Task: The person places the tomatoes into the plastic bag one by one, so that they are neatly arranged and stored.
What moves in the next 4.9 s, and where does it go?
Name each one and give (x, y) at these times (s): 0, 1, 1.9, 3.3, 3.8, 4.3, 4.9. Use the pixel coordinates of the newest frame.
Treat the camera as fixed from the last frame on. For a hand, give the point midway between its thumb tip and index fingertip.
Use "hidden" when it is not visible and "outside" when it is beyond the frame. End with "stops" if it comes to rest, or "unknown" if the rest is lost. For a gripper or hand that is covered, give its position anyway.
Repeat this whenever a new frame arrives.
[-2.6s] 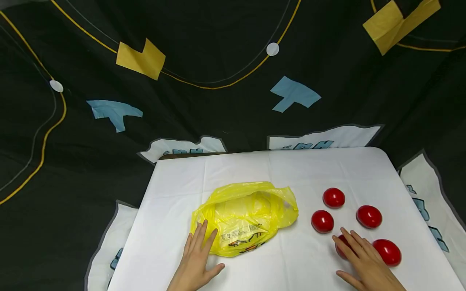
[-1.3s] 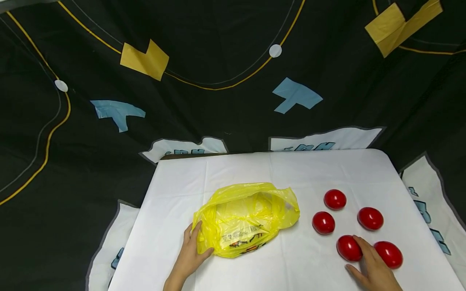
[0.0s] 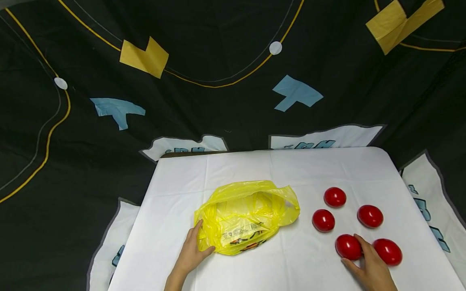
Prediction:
red tomato: (349, 247) (339, 248) (320, 245) (279, 237) (269, 236) (265, 235) (256, 233)
right hand: (341, 249) (331, 249) (311, 243) (270, 237) (262, 234) (257, 233) (249, 233)

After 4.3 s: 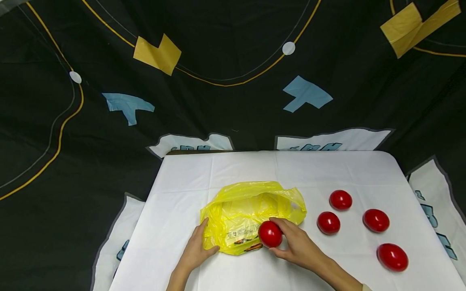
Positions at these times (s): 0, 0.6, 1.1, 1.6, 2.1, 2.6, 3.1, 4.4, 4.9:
red tomato: (270, 234) (261, 232) (249, 232) (243, 231) (236, 230) stops
right hand: (263, 233) (254, 232) (242, 230) (237, 229) (231, 228) (227, 230) (229, 228) (311, 234) (328, 233)

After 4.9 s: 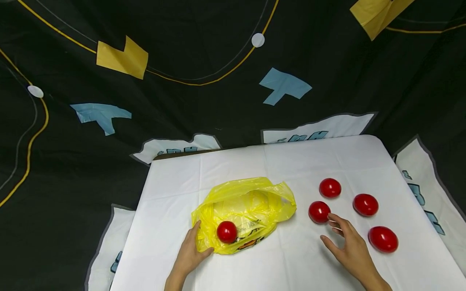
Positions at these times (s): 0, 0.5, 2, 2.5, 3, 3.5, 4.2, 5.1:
red tomato: (320, 213) (320, 213) (320, 212) (320, 212) (320, 213) (320, 213) (319, 212) (288, 215)
right hand: (318, 225) (323, 224) (315, 210) (315, 211) (315, 211) (315, 210) (314, 211) (282, 215)

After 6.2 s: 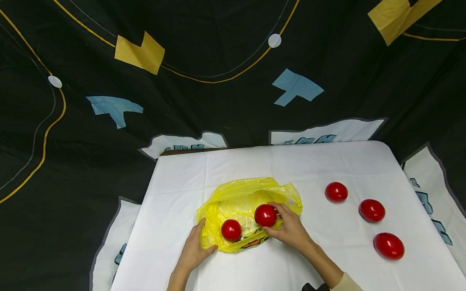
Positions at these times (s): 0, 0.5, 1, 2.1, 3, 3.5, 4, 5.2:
red tomato: (266, 216) (257, 219) (252, 222) (251, 224) stops
right hand: (259, 215) (251, 218) (246, 220) (245, 222) (245, 223) (249, 221) (253, 220) (360, 236)

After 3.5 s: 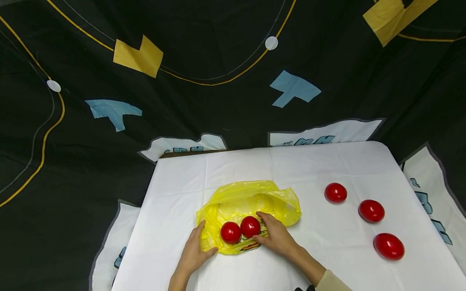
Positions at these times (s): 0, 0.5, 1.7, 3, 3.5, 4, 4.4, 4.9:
red tomato: (389, 247) (389, 247) (389, 247) (389, 246) (385, 247) (376, 242) (362, 237) (346, 232)
right hand: (248, 223) (252, 222) (360, 237) (384, 250) (381, 250) (370, 242) (357, 237) (341, 231)

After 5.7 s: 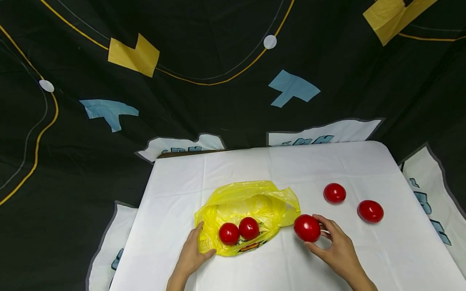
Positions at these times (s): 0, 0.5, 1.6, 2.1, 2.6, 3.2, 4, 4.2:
red tomato: (307, 228) (294, 225) (275, 220) (272, 218) (269, 218) stops
right hand: (302, 229) (290, 226) (270, 219) (266, 218) (264, 217) stops

